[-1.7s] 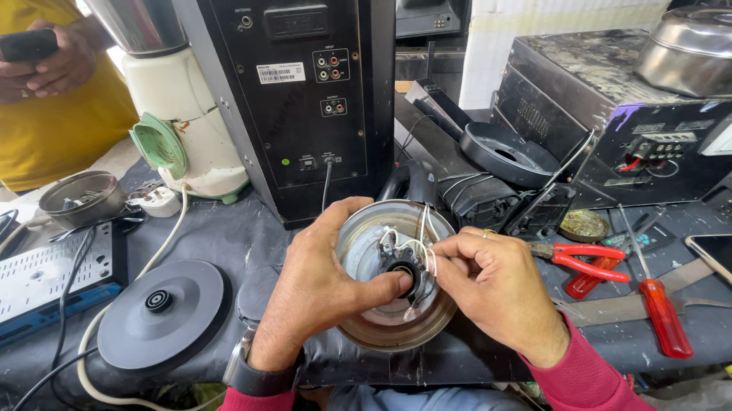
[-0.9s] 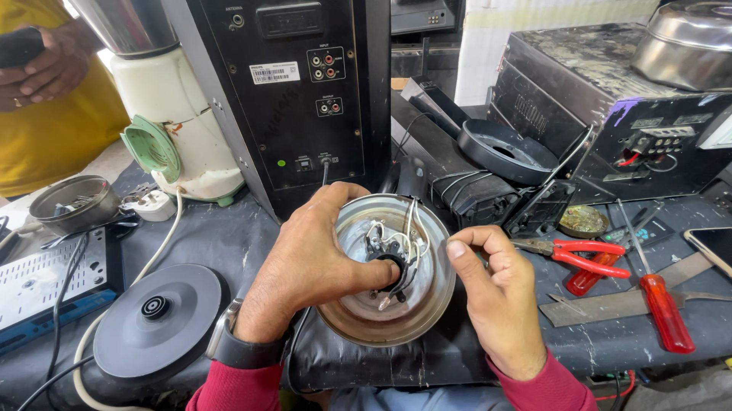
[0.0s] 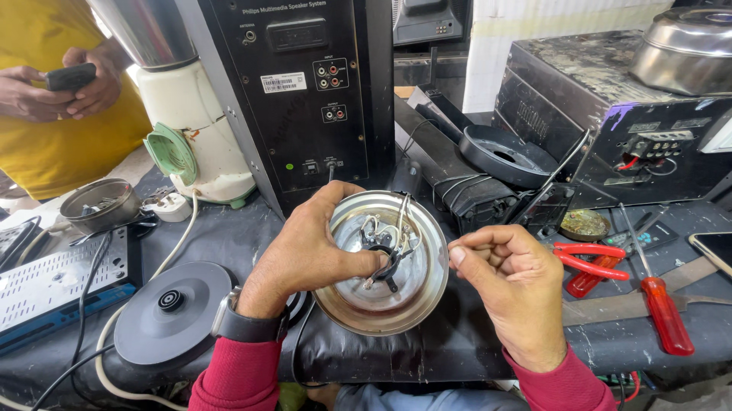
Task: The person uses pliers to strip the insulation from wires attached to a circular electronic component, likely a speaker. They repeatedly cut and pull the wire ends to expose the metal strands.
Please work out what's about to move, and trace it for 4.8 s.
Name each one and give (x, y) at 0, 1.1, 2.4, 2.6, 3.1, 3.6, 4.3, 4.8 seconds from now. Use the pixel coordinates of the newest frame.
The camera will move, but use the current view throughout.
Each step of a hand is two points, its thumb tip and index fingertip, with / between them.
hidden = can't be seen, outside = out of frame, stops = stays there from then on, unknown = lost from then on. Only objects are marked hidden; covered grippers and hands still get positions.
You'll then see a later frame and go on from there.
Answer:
steel electric kettle with exposed wiring: (383, 258) (388, 262) (384, 270) (386, 268) (386, 271) (394, 269) (402, 260) (375, 244)
left hand: (379, 261)/(365, 203) (392, 273)/(370, 201) (391, 285)/(365, 208) (395, 284)/(367, 208) (395, 284)/(366, 209) (412, 282)/(374, 209) (412, 283)/(385, 227) (371, 244)/(345, 195)
right hand: (459, 251)/(465, 239) (441, 256)/(441, 244) (425, 220)/(415, 214) (420, 226)/(411, 205) (417, 257)/(411, 243) (419, 261)/(434, 222) (419, 252)/(416, 227) (455, 233)/(496, 201)

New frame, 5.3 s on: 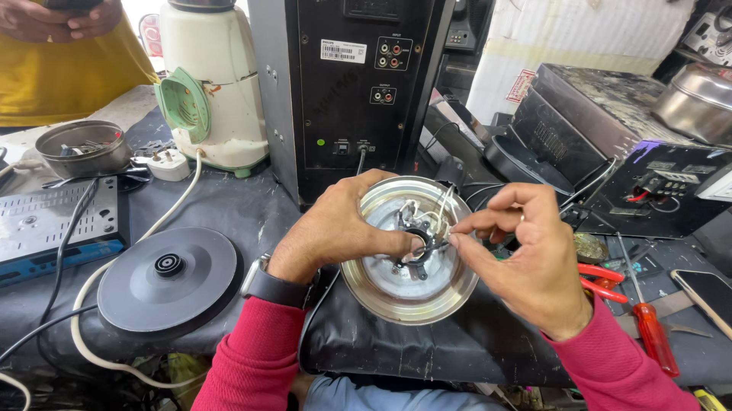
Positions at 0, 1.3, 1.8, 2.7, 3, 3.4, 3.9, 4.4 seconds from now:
steel electric kettle with exposed wiring: (414, 245) (428, 247) (431, 245) (434, 246) (435, 246) (437, 252) (432, 248) (439, 255)
left hand: (408, 248)/(399, 188) (434, 253)/(411, 186) (436, 247)/(415, 184) (439, 250)/(419, 187) (439, 248)/(418, 186) (442, 256)/(420, 189) (440, 249)/(420, 187) (448, 255)/(428, 189)
right hand: (457, 238)/(499, 204) (463, 244)/(506, 229) (483, 244)/(524, 214) (479, 251)/(483, 239) (484, 248)/(479, 233) (505, 230)/(501, 217) (487, 244)/(527, 213) (517, 299)/(537, 269)

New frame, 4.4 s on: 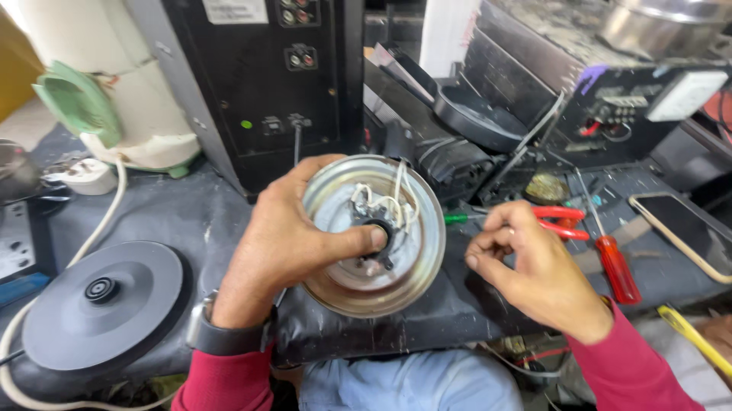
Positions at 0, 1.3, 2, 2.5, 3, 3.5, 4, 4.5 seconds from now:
steel electric kettle with exposed wiring: (373, 233) (350, 222) (350, 217) (347, 218) (350, 219) (356, 221) (365, 238) (355, 235)
left hand: (378, 233)/(353, 161) (351, 227)/(325, 166) (350, 221)/(319, 162) (344, 217)/(316, 160) (346, 217)/(318, 164) (350, 215)/(323, 168) (365, 241)/(346, 174) (354, 238)/(336, 166)
right hand: (471, 260)/(486, 226) (382, 196)/(411, 165) (377, 198)/(394, 163) (390, 207)/(388, 187) (401, 207)/(402, 184) (442, 208)/(444, 192) (427, 234)/(422, 202) (413, 255)/(440, 159)

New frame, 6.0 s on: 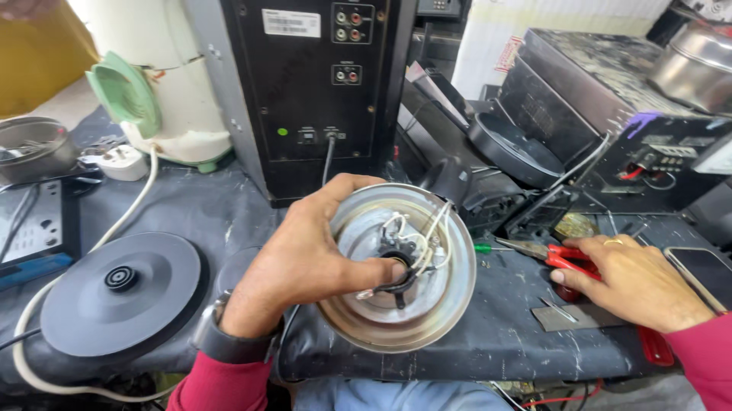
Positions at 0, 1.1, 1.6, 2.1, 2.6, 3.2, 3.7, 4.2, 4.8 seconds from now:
steel electric kettle with exposed wiring: (398, 261) (413, 270) (423, 273) (433, 279) (430, 280) (435, 280) (442, 271) (447, 271) (451, 271)
red-handled pliers: (551, 255) (591, 326) (609, 347) (534, 326) (528, 323) (519, 330) (520, 337) (524, 377) (536, 327)
left hand: (397, 270)/(384, 192) (418, 280)/(387, 193) (425, 286)/(395, 195) (435, 309)/(411, 217) (436, 311)/(411, 217) (439, 315)/(415, 220) (447, 309)/(424, 217) stops
right hand: (556, 276)/(573, 243) (580, 389)/(576, 373) (593, 400)/(567, 336) (558, 366)/(562, 329) (547, 362)/(559, 331) (546, 364)/(558, 345) (523, 378)/(520, 384) outside (555, 364)/(550, 324)

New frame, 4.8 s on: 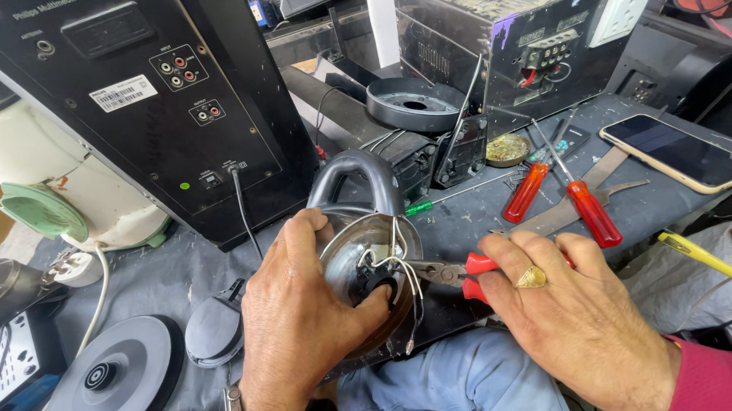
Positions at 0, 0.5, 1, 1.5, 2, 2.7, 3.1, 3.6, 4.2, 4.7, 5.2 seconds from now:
red-handled pliers: (469, 276) (459, 279) (456, 285) (459, 304) (470, 285) (462, 284) (456, 288) (466, 281) (461, 277) stops
right hand: (504, 303)/(487, 266) (494, 289)/(489, 263) (490, 338)/(481, 332) (510, 366)/(469, 336) (493, 322)/(490, 281) (492, 324)/(480, 284) (481, 329)/(487, 338) (503, 324)/(485, 288) (501, 320)/(485, 281) (498, 316)/(482, 282) (493, 318)/(480, 283)

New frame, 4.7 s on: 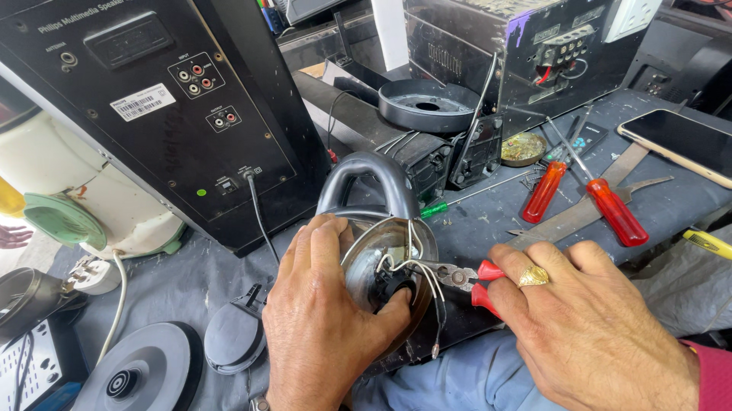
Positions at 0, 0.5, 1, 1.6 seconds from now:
right hand: (518, 321)/(500, 286) (513, 323)/(498, 288) (514, 342)/(513, 332) (520, 305)/(504, 274)

